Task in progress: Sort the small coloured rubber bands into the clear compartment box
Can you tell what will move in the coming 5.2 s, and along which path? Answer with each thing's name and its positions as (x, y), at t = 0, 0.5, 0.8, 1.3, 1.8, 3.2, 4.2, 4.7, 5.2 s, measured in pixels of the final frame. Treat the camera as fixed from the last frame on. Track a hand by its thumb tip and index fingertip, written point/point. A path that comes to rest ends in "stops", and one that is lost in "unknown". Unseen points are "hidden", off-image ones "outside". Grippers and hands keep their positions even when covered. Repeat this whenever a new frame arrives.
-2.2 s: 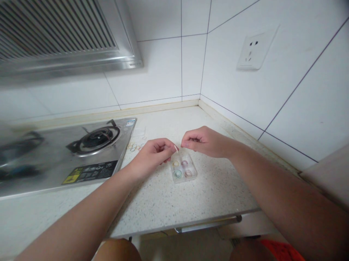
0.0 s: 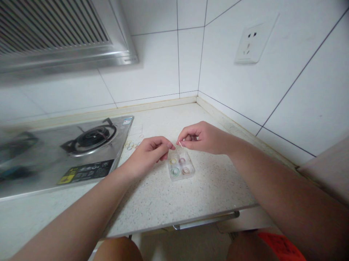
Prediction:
pink rubber band: (181, 145) (181, 145) (177, 145) (177, 144) (176, 146) (176, 147) (175, 146) (177, 145) (186, 168)
right hand: (180, 145)/(178, 146) (180, 145)/(178, 147) (180, 147)/(180, 146) (180, 147)/(180, 147) (181, 146)/(179, 147) (180, 149)/(178, 147) (180, 146)/(179, 146) (180, 146)/(180, 147) (189, 168)/(191, 170)

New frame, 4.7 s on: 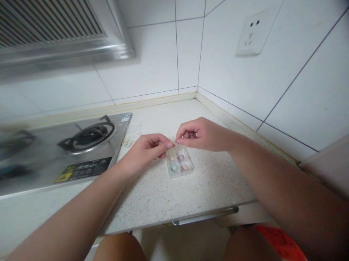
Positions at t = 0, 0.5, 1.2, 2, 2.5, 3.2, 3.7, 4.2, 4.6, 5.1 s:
pink rubber band: (175, 142) (185, 165) (181, 159) hidden hidden hidden hidden hidden hidden hidden
yellow rubber band: hidden hidden hidden hidden hidden (140, 136) (173, 142) stops
left hand: (174, 144)/(171, 151) (169, 139)/(172, 149) (171, 141)/(173, 150) (130, 132)/(130, 134) (125, 141)/(125, 141) (140, 134)/(139, 137) (171, 142)/(171, 143) (171, 142)/(171, 143) (174, 143)/(173, 145) (174, 143)/(172, 145)
right hand: (179, 143)/(178, 144) (188, 165)/(190, 167) (183, 161)/(187, 160) (185, 141)/(187, 143) (186, 142)/(189, 145) (186, 142)/(189, 145) (179, 143)/(179, 144) (178, 146)/(179, 147) (177, 144)/(180, 145) (177, 143)/(180, 145)

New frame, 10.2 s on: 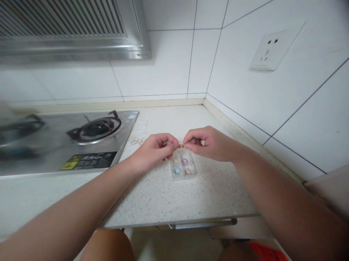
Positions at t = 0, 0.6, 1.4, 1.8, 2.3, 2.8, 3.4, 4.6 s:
left hand: (181, 147)/(179, 149) (179, 144)/(177, 148) (180, 146)/(178, 148) (181, 147)/(178, 149) (182, 148)/(178, 148) (182, 147)/(179, 148) (182, 146)/(179, 149) (179, 139)/(182, 155)

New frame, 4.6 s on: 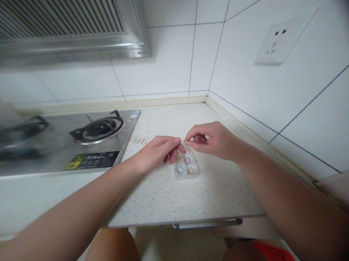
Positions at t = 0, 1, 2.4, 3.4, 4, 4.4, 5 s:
yellow rubber band: (183, 141) (183, 144) (183, 154) (179, 159) stops
left hand: (182, 138)/(185, 155) (181, 142)/(182, 150) (184, 151)/(184, 150) (177, 152)/(177, 154) (140, 134)/(142, 135) (132, 140)/(134, 139) (138, 142)/(136, 142)
right hand: (187, 145)/(188, 144) (188, 144)/(188, 144) (190, 146)/(192, 148) (191, 147)/(193, 150) (194, 143)/(195, 146) stops

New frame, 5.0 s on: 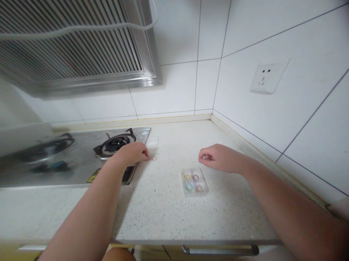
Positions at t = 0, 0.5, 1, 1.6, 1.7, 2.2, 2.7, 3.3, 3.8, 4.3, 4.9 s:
pale green rubber band: hidden (153, 156) (158, 153) (189, 163) (189, 162) stops
left hand: (149, 158)/(147, 158) (154, 158)/(149, 158) (155, 153)/(155, 154) (187, 162)/(186, 166) (187, 161)/(186, 165) (188, 160)/(184, 161) (189, 161)/(184, 163) (189, 162)/(185, 164) stops
right hand: (201, 161)/(203, 163) (201, 161)/(203, 163) (201, 161)/(203, 163) (191, 163)/(192, 166) (191, 164)/(193, 166) (191, 162)/(193, 163) (191, 162)/(193, 163) (190, 163)/(193, 165) (192, 162)/(192, 164) (192, 162)/(191, 160) (193, 161)/(193, 162)

